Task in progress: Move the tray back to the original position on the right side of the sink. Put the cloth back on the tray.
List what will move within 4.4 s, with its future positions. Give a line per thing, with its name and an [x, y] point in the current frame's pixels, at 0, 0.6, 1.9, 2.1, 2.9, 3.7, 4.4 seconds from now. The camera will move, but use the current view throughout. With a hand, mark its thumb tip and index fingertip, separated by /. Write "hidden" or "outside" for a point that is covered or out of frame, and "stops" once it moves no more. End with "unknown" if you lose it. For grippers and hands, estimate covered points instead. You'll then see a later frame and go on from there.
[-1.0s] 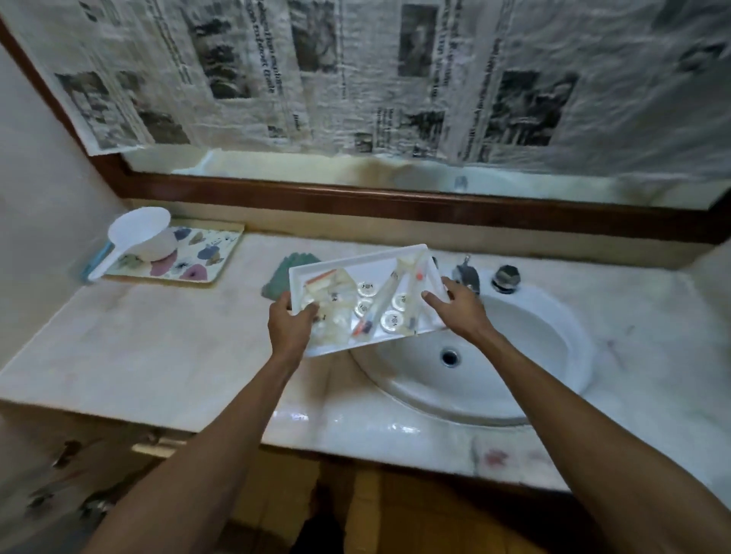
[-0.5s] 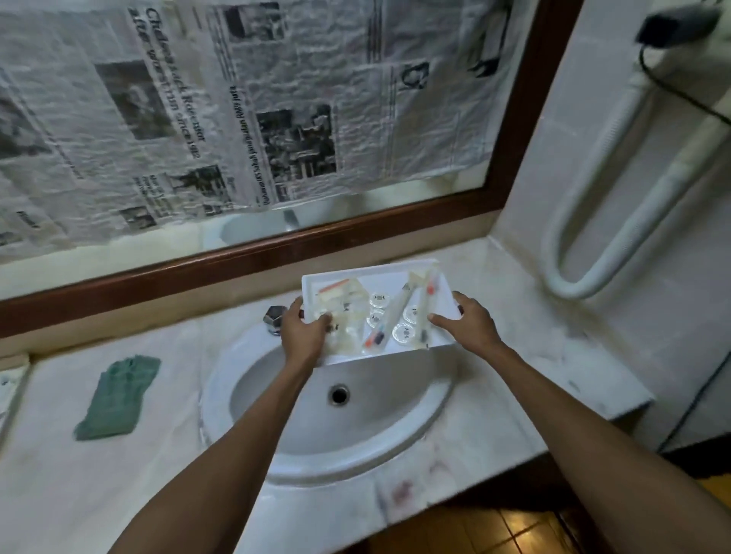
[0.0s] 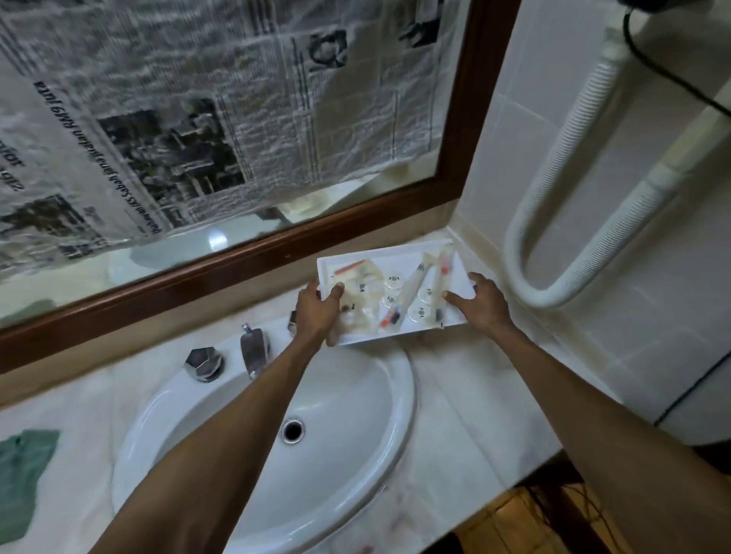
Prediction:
white tray of toiletries: [395, 292] [419, 254] [429, 253] [428, 253] [351, 296] hidden hidden
green cloth: [19, 480] [19, 480] [19, 480] [19, 480] [19, 480] [69, 459] outside
left hand: [339, 282]/[330, 283] [376, 266]/[365, 270] [391, 264]/[373, 271] [383, 267]/[364, 270] [88, 446]/[97, 438] outside outside
right hand: [443, 294]/[469, 278] [446, 266]/[468, 253] [463, 281]/[475, 248] [459, 285]/[467, 248] [163, 378]/[157, 367] [56, 447]/[71, 416] outside

